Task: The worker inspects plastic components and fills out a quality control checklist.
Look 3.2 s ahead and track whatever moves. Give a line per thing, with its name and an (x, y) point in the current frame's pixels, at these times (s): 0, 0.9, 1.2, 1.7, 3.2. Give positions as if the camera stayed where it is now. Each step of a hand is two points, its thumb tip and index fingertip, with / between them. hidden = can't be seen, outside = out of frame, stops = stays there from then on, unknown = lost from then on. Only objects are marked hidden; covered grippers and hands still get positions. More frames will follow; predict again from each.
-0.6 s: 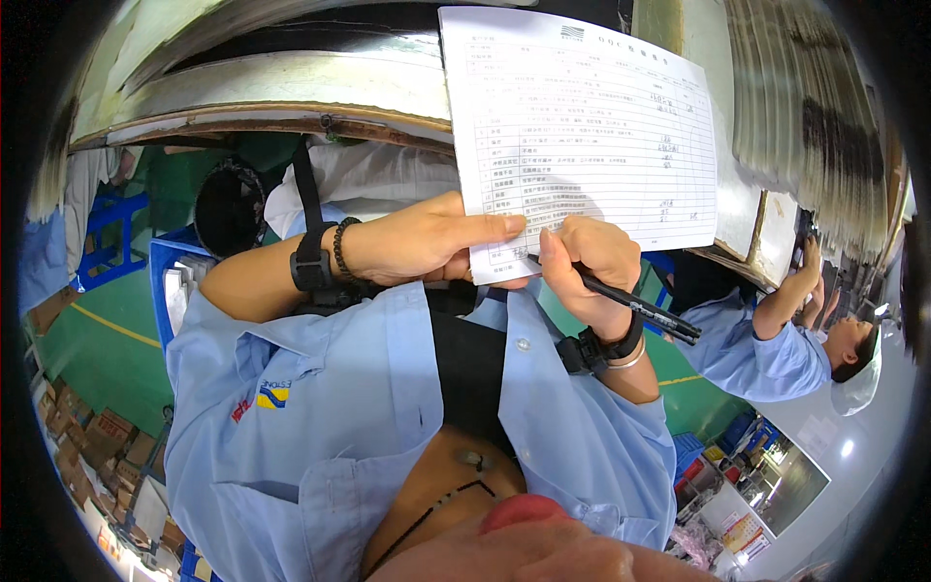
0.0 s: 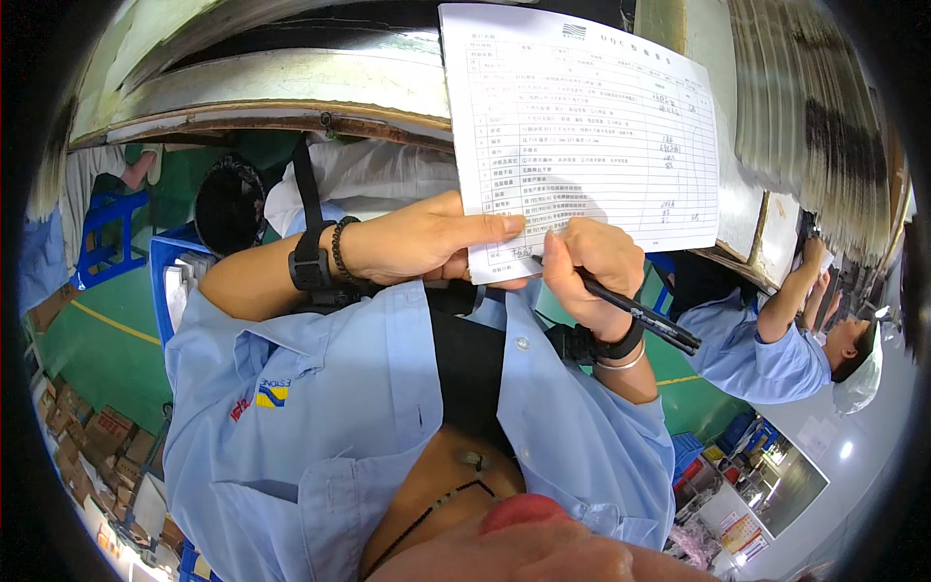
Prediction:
black pen: (621, 301) (631, 301) (630, 295) (633, 300) (671, 303)
left hand: (519, 217)/(544, 223) (514, 225)/(539, 227) (515, 224)/(541, 224) (515, 226)/(540, 229) (562, 305)/(590, 284)
right hand: (550, 236)/(574, 265) (558, 230)/(583, 266) (558, 226)/(579, 260) (562, 234)/(586, 267) (614, 239)/(630, 268)

